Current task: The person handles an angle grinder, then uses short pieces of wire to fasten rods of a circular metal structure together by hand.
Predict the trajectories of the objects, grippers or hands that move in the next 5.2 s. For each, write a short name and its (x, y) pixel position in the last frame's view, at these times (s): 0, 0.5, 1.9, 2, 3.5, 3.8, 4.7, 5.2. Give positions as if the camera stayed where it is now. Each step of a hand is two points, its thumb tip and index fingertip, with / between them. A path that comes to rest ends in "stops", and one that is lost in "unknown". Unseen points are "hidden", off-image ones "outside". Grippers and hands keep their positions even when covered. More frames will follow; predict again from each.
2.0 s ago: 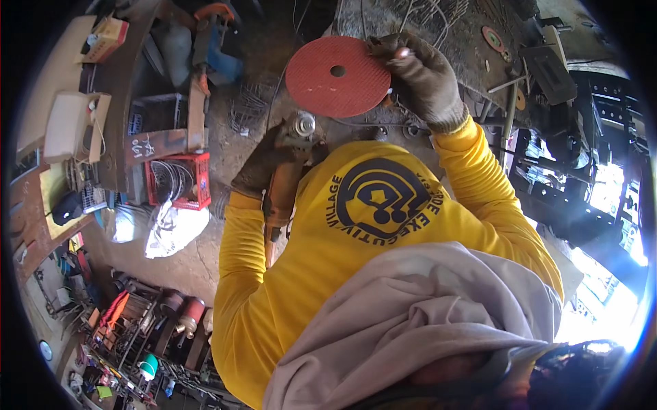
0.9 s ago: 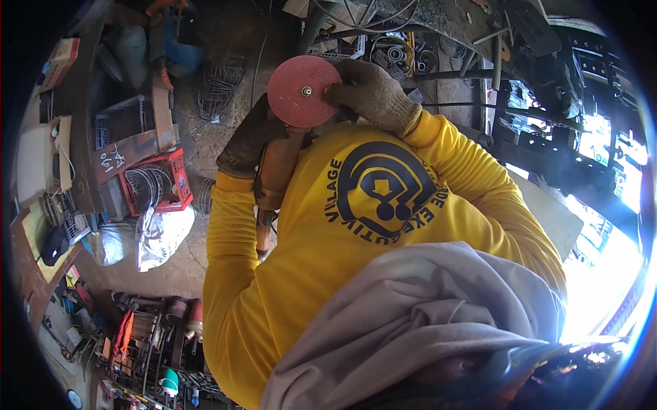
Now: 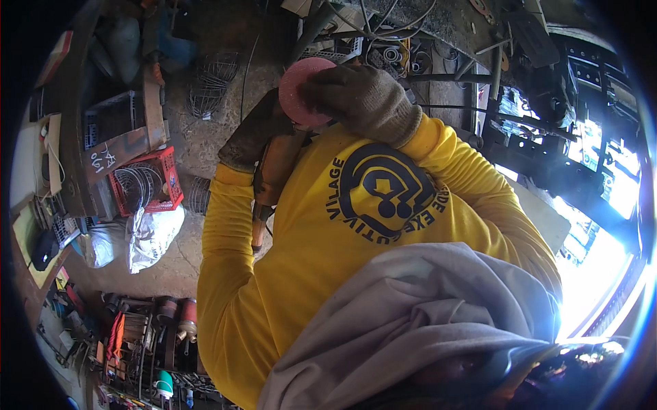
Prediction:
orange angle grinder: (276, 164) (276, 162) (276, 160) (276, 161) (276, 155) (275, 159) (277, 148) (276, 136)
red abrasive disc: (302, 91) (306, 90) (311, 90) (311, 90) (310, 88) (313, 89) (312, 78) (281, 64)
metal grinder lock nut: hidden hidden (326, 93) (325, 93) (322, 91) (321, 93) (318, 78) hidden
left hand: (302, 119)/(297, 84) (304, 115)/(309, 84) (311, 118)/(311, 83) (310, 118)/(310, 83) (308, 117)/(308, 83) (311, 113)/(311, 80) (308, 106)/(307, 71) (292, 107)/(273, 63)
right hand: (329, 108)/(306, 91) (329, 104)/(313, 88) (325, 105)/(324, 91) (325, 106)/(324, 92) (322, 104)/(320, 87) (334, 101)/(335, 88) (325, 94)/(322, 71) (271, 84)/(288, 21)

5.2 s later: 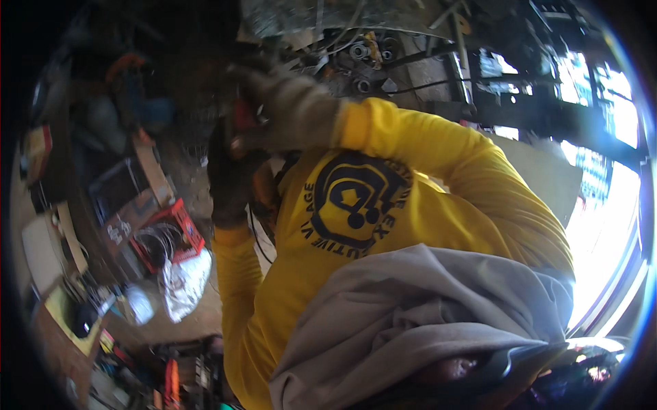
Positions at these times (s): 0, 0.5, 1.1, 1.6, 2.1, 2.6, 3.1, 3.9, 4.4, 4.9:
orange angle grinder: (262, 179) (257, 176) (242, 157) (234, 150) (142, 159) (104, 18) (399, 9) outside outside outside
red abrasive disc: (242, 115) (234, 115) (246, 113) (241, 106) (53, 139) hidden hidden hidden outside outside
metal grinder lock nut: hidden hidden hidden hidden (54, 136) hidden hidden hidden outside outside
left hand: (268, 149)/(237, 113) (259, 144)/(212, 123) (256, 147)/(220, 124) (262, 139)/(211, 125) (111, 156)/(64, 133) unknown
right hand: (238, 140)/(232, 75) (236, 138)/(229, 68) (243, 147)/(228, 71) (236, 151)/(224, 72) (249, 199)/(207, 145) (188, 123)/(192, 71) (372, 87)/(368, 56) (408, 53)/(408, 54) (391, 43)/(391, 46) (404, 39)/(408, 34)

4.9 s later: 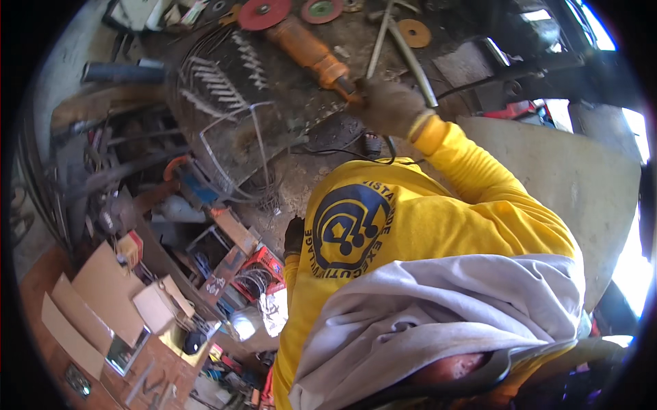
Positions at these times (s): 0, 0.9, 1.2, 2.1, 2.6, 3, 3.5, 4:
orange angle grinder: (308, 53) (336, 61) stops
small flat metal strip: hidden hidden hidden hidden (186, 158) (210, 121) (213, 119) (225, 111)
small white chalk piece: hidden hidden (371, 65) (450, 122) (378, 144) (306, 170) (319, 160) (305, 150)
left hand: (308, 224)/(304, 223) (298, 251)/(294, 248) (374, 20)/(361, 18) unknown
right hand: (351, 104)/(361, 84) (356, 46)/(347, 32) (380, 73)/(371, 58) (452, 125)/(445, 117) (379, 129)/(374, 113) (312, 175)/(308, 162) (325, 164)/(322, 153) (309, 157)/(308, 146)

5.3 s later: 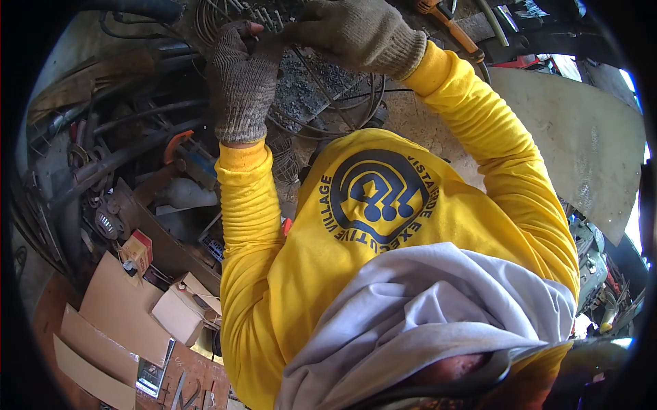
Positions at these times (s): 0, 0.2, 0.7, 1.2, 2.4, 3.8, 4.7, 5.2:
small flat metal strip: (281, 38) (286, 35) (283, 55) (284, 51) (292, 64) (300, 76) (299, 76) (306, 90)
small white chalk piece: hidden hidden (356, 37) (324, 56) (349, 54) (341, 55) hidden hidden
left hand: (275, 36)/(259, 30) (274, 39)/(258, 32) (266, 61)/(254, 50) (269, 56)/(256, 47) (279, 70)/(259, 57) (288, 83)/(268, 70) (287, 80)/(269, 70) (296, 95)/(275, 84)
right hand: (317, 38)/(292, 30) (330, 33)/(309, 24) (376, 43)/(363, 26) (345, 55)/(324, 42) (373, 54)/(350, 45) (371, 71)/(346, 58) (372, 62)/(350, 50) (372, 80)/(356, 68)

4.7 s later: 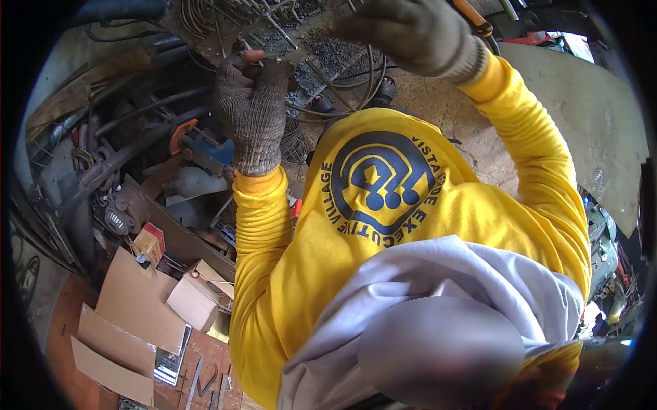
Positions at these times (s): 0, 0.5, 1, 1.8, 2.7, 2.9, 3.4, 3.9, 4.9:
small flat metal strip: (294, 57) (302, 72) (303, 68) (304, 81) (310, 81) (311, 80) (309, 80) (310, 79) (313, 92)
small white chalk piece: hidden hidden hidden hidden hidden hidden hidden (330, 77) (367, 71)
left hand: (281, 63)/(261, 54) (292, 78)/(269, 67) (293, 74)/(270, 65) (292, 87)/(272, 80) (300, 86)/(279, 81) (296, 85)/(277, 78) (295, 85)/(276, 78) (297, 85)/(278, 77) (301, 100)/(282, 98)
right hand: (371, 38)/(345, 27) (372, 57)/(353, 46) (359, 76)/(333, 64) (380, 64)/(359, 47) (360, 93)/(326, 82) (352, 93)/(318, 82) (356, 90)/(322, 80) (359, 89)/(339, 72) (382, 79)/(374, 62)

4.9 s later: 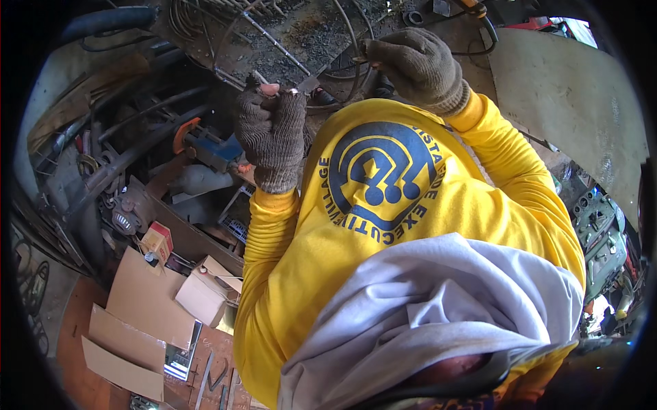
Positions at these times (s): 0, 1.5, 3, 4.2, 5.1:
small flat metal strip: (307, 85) (306, 88) hidden (286, 69) (306, 68)
small white chalk piece: (360, 60) (368, 46) hidden (388, 112) (337, 76)
left hand: (295, 95)/(276, 94) (296, 97)/(274, 86) (254, 150)/(240, 134) (276, 80)/(263, 76) (295, 76)/(272, 76)
right hand: (377, 67)/(367, 50) (390, 45)/(369, 25) (473, 51)/(463, 50) (393, 121)/(390, 109) (340, 90)/(344, 73)

